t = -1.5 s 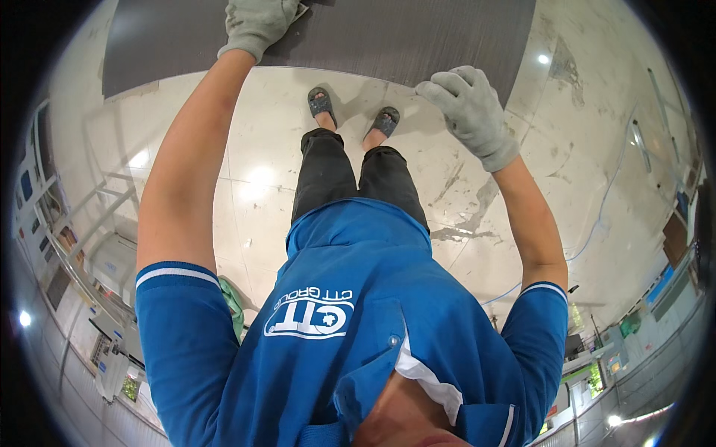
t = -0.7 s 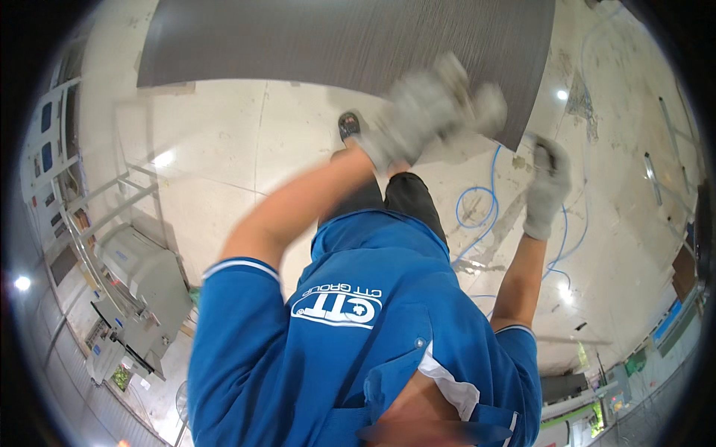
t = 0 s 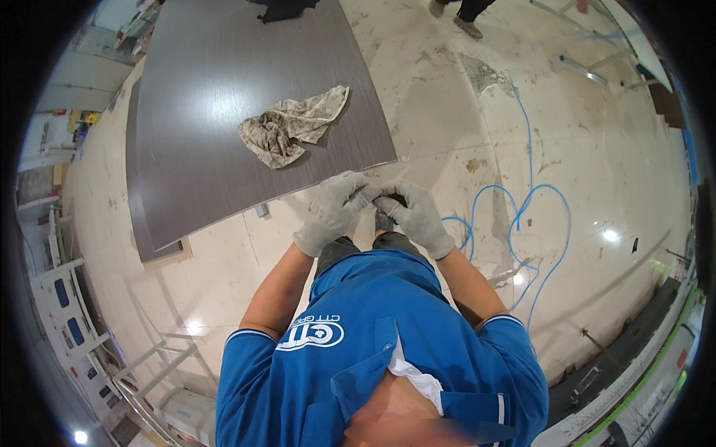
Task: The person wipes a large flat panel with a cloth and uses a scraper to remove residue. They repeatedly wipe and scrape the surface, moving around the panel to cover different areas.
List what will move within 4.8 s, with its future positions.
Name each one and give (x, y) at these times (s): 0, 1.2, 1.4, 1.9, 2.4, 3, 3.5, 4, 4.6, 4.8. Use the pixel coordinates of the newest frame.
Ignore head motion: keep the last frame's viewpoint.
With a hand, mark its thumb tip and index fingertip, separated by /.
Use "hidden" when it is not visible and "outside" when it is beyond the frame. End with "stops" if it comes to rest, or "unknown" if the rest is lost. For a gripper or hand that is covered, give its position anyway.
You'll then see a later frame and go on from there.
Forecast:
stained beige rag: (289, 126) (289, 126) (289, 126) (289, 126) (307, 122) (296, 129) (290, 125) outside (227, 78) (227, 76)
black cloth: (284, 9) (284, 9) (284, 9) (284, 9) (284, 9) (284, 9) (284, 9) (284, 9) (251, 92) (252, 89)
flat metal scraper blade: (388, 198) (396, 207) (390, 203) (353, 171) (375, 30) (369, 100) outside outside outside outside
left hand: (375, 193)/(369, 189) (374, 186)/(368, 199) (368, 180)/(360, 194) (356, 147)/(359, 165) (304, 121)/(282, 110) (290, 135)/(274, 123) (280, 134)/(273, 118) outside (245, 73)/(226, 72) (246, 69)/(225, 70)
right hand: (379, 201)/(375, 192) (463, 181)/(461, 178) (458, 175)/(452, 168) (375, 187)/(368, 159) (387, 33)/(380, 27) (384, 72)/(367, 78) outside outside outside outside

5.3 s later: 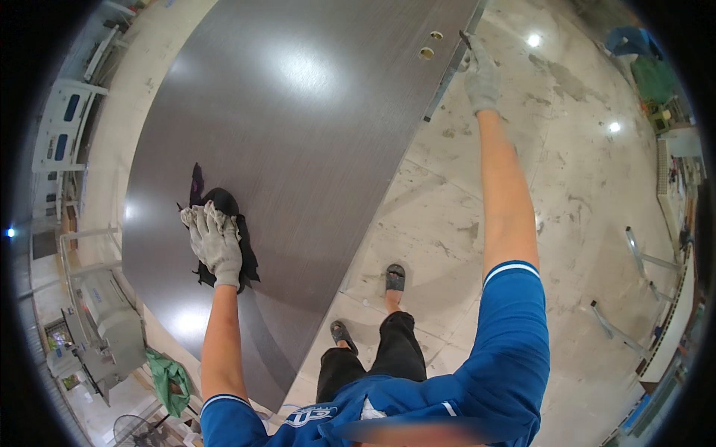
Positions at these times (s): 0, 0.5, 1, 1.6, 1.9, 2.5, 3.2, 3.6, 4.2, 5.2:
stained beige rag: (205, 218) (206, 206) (247, 141) (255, 125) (253, 172) (205, 287) (212, 305) (211, 306) (210, 311) (207, 303)
black cloth: (232, 229) (233, 221) (268, 163) (282, 166) (277, 212) (230, 309) (234, 329) (236, 334) (234, 341) (233, 328)
flat metal scraper blade: (465, 41) (374, 205) (395, 170) (418, 131) (334, 272) (370, 211) (294, 373) (293, 386) (295, 378) (308, 350)
left hand: (228, 219)/(207, 203) (231, 206)/(209, 188) (272, 148)/(253, 123) (279, 130)/(259, 109) (277, 181)/(261, 157) (228, 294)/(208, 277) (233, 310)/(216, 294) (234, 310)/(217, 294) (230, 313)/(215, 297) (230, 307)/(210, 290)
right hand: (469, 59)/(465, 44) (375, 231)/(369, 206) (468, 37)/(467, 22) (429, 122)/(412, 102) (346, 273)/(327, 265) (372, 239)/(367, 216) (312, 369)/(294, 363) (312, 383)/(293, 375) (301, 399)/(289, 394) (319, 361)/(302, 354)

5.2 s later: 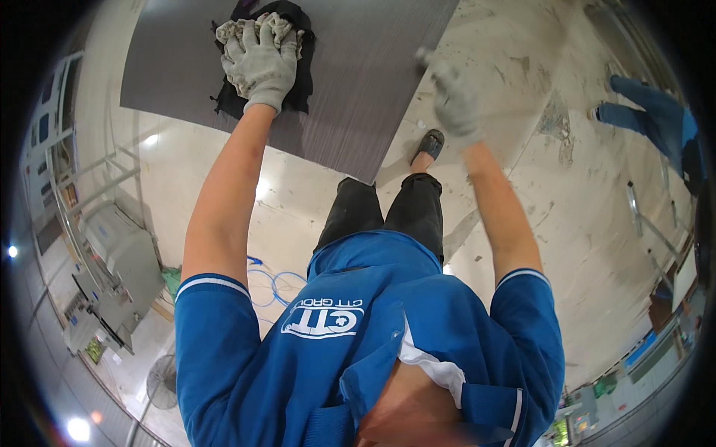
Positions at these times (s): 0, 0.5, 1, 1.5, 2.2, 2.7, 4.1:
black cloth: (293, 61) (265, 94) stops
flat metal scraper blade: (423, 58) (449, 192) (431, 191) (371, 179) (379, 159) (399, 186) (413, 127)
left hand: (292, 36)/(265, 18) (368, 104)/(364, 56) (364, 194)/(369, 179) (367, 147)/(388, 130) (369, 141)/(392, 124) (386, 146)/(397, 137) (392, 112)/(391, 113)
right hand: (434, 84)/(417, 62) (448, 207)/(449, 193) (434, 198)/(436, 191) (370, 181)/(369, 177) (368, 168)/(362, 165) (394, 186)/(391, 183) (421, 130)/(426, 125)

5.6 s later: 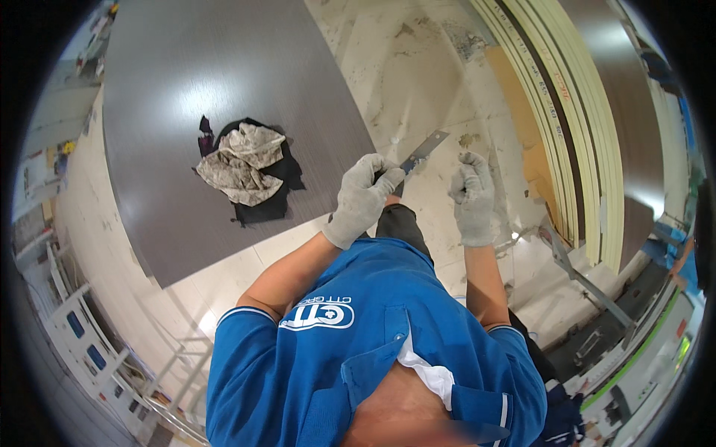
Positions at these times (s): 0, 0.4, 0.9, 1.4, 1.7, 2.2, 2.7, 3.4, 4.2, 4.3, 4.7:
stained beige rag: (243, 163) (243, 163) (243, 163) (243, 163) (243, 163) (243, 163) (243, 163) (243, 163) (442, 154) (423, 155) (206, 118)
black cloth: (272, 188) (272, 188) (272, 188) (272, 188) (272, 188) (272, 188) (272, 188) (272, 188) (422, 171) (414, 184) (219, 125)
flat metal scraper blade: (420, 154) (447, 158) (411, 144) (423, 167) (426, 173) (417, 179) (384, 171) (414, 211) (514, 187) (514, 178) (319, 110)
left hand: (398, 172)/(395, 174) (419, 176)/(414, 173) (394, 170)/(386, 173) (399, 186)/(395, 191) (402, 194)/(401, 193) (393, 193)/(392, 194) (364, 188)/(361, 188) (336, 197)/(321, 159) (428, 143)/(442, 128) (404, 153)/(422, 140) (212, 124)/(196, 114)
right hand: (462, 168)/(456, 155) (430, 169)/(436, 158) (461, 174)/(467, 170) (455, 180)/(454, 166) (418, 183)/(414, 176) (414, 193)/(414, 195) (432, 221)/(433, 219) (420, 220)/(421, 212) (508, 194)/(511, 186) (508, 182)/(511, 173) (330, 102)/(330, 105)

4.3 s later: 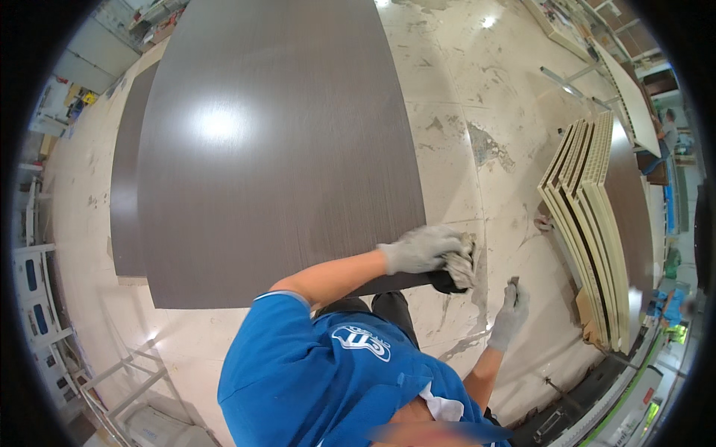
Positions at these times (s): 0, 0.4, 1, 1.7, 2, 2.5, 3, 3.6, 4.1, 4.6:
stained beige rag: (461, 263) (270, 162) (288, 133) (285, 131) (280, 132) (281, 139) (280, 146) (284, 57) (280, 50) (275, 45)
black cloth: (444, 280) (281, 178) (299, 149) (292, 146) (290, 146) (289, 154) (290, 166) (292, 73) (287, 66) (280, 62)
flat metal scraper blade: (514, 284) (378, 199) (397, 85) (385, 55) (380, 165) (376, 116) (377, 104) (372, 66) outside outside
left hand: (441, 255)/(458, 249) (272, 170)/(260, 153) (285, 147)/(283, 124) (281, 144)/(279, 124) (279, 144)/(275, 124) (284, 151)/(272, 134) (286, 147)/(268, 143) (285, 66)/(277, 54) (284, 54)/(271, 49) (279, 47)/(266, 45)
right hand: (509, 287)/(511, 280) (390, 196)/(388, 197) (404, 83)/(401, 82) (394, 65)/(390, 67) (393, 147)/(385, 150) (383, 105)/(375, 102) (386, 83)/(378, 81) (382, 63)/(376, 61) outside outside

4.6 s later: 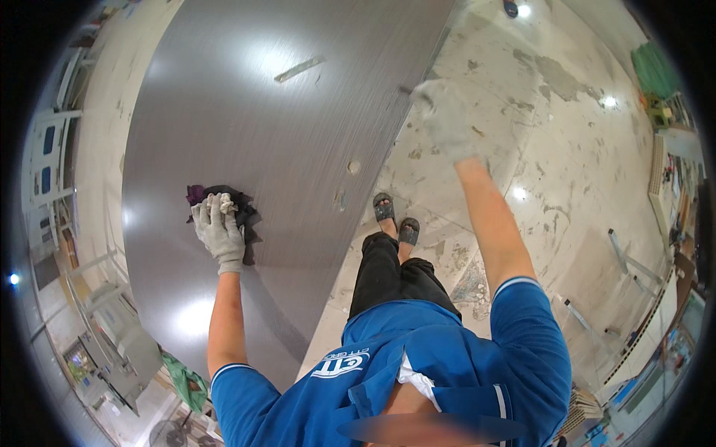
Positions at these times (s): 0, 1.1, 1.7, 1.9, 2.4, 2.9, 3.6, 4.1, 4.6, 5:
stained beige rag: (224, 205) (221, 168) (217, 150) (222, 137) (232, 225) (242, 241) (350, 129) (368, 240) (296, 286) (262, 360)
black cloth: (238, 209) (241, 173) (238, 153) (243, 141) (252, 220) (256, 227) (370, 95) (385, 237) (305, 253) (248, 337)
flat metal scraper blade: (408, 91) outside outside (430, 29) (469, 123) (490, 222) (512, 215) (515, 219) (443, 174) (411, 176)
left hand: (229, 209)/(217, 193) (230, 168)/(214, 162) (229, 151)/(212, 147) (232, 138)/(217, 134) (241, 226)/(213, 216) (242, 199)/(203, 188) (388, 137)/(385, 122) (362, 248)/(367, 229) (277, 251)/(261, 242) (235, 351)/(227, 353)
right hand: (420, 98)/(414, 91) outside (461, 2)/outside (443, 41)/(426, 25) (401, 226)/(391, 208) (490, 224)/(489, 210) (509, 220)/(509, 212) (514, 225)/(512, 216) (443, 177)/(439, 167) (340, 300)/(335, 293)

